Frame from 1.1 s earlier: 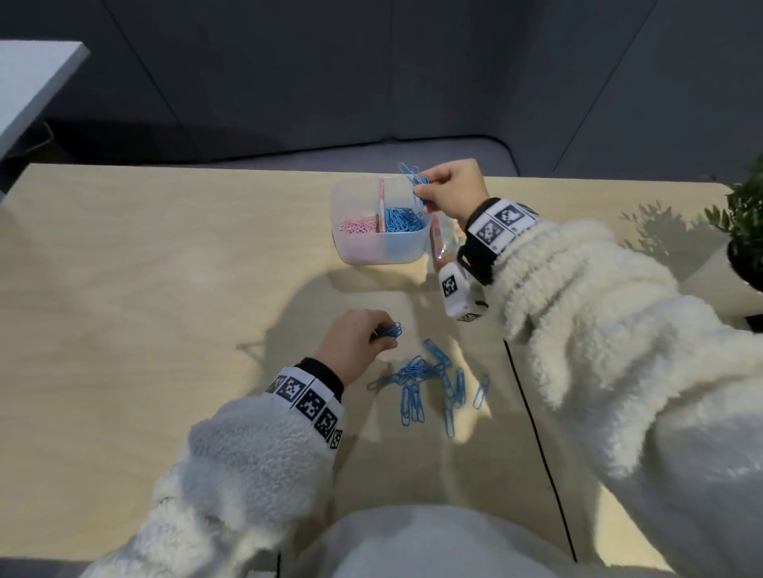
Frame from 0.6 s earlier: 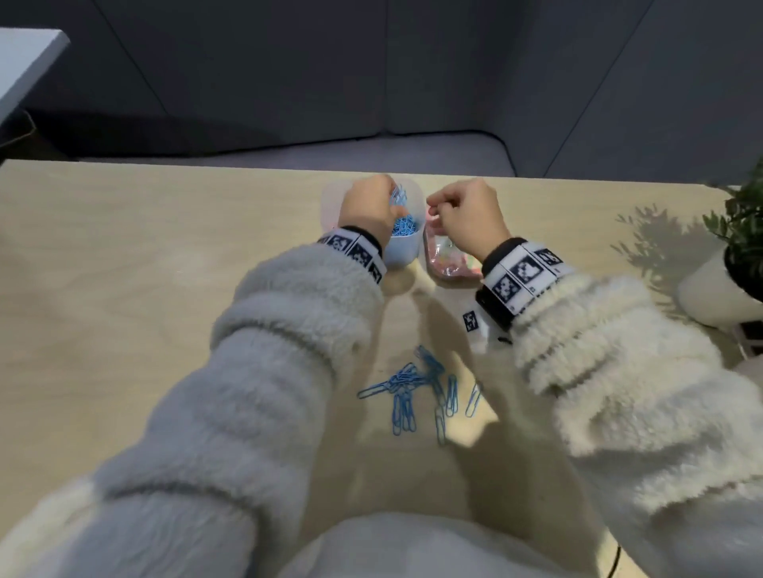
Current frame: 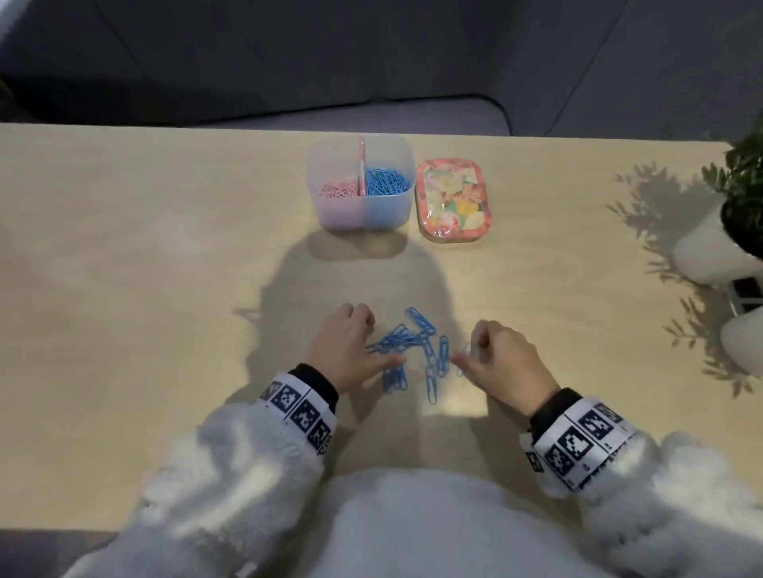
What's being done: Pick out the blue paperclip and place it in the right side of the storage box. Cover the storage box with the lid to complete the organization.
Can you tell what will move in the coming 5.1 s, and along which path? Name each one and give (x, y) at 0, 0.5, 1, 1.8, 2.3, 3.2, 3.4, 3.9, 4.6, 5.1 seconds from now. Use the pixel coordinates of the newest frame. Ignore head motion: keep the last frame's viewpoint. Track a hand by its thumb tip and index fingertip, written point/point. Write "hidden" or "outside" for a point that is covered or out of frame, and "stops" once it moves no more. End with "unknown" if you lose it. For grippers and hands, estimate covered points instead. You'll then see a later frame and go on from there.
bunch of blue paperclips: (393, 369) (392, 340) (394, 341) (368, 262) hidden hidden hidden hidden hidden hidden
bunch of blue paperclips: (441, 358) (420, 351) (418, 349) hidden hidden hidden hidden hidden hidden hidden
bunch of blue paperclips: hidden hidden hidden (393, 346) (393, 346) (393, 337) (390, 333) (388, 333) (382, 340) (358, 195)
bunch of blue paperclips: hidden hidden hidden (415, 319) (415, 319) (409, 335) (412, 332) (416, 291) (423, 224) hidden
left hand: (404, 359)/(371, 330) (382, 349)/(382, 330) (374, 343)/(380, 331) (367, 264)/(375, 253) (398, 170)/(390, 166) (392, 334)/(394, 326) (384, 330)/(390, 320) (381, 331)/(384, 321) (373, 334)/(377, 331) (364, 202)/(365, 196)
right hand: (447, 356)/(477, 354) (421, 364)/(422, 347) (429, 355)/(418, 350) (384, 158)/(387, 163) (445, 269)/(437, 273) (414, 334)/(410, 330) (420, 330)/(414, 327) (458, 330)/(465, 349) (411, 232)/(418, 238) (409, 138)/(407, 144)

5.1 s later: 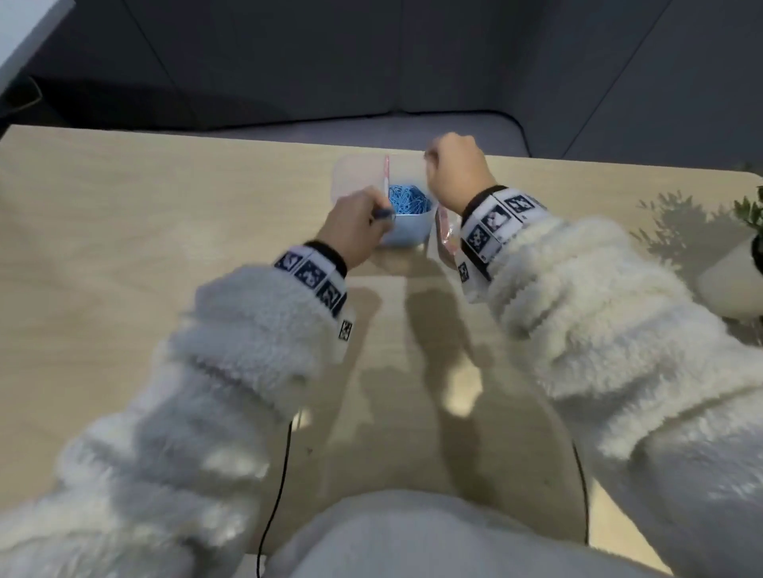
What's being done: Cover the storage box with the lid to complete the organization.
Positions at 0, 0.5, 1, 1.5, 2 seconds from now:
translucent two-compartment storage box: (384, 201) (384, 201) (389, 226) (390, 261) (387, 261)
pink floral lid: (448, 232) (475, 208) (514, 205) (385, 227) (374, 216)
left hand: (388, 221)/(388, 215) (410, 169)/(407, 170) (332, 220)/(336, 213) (341, 192)/(346, 193) (339, 195)/(350, 192)
right hand: (436, 159)/(433, 164) (460, 238)/(506, 234) (549, 207)/(571, 188) (417, 198)/(439, 196) (423, 196)/(438, 201)

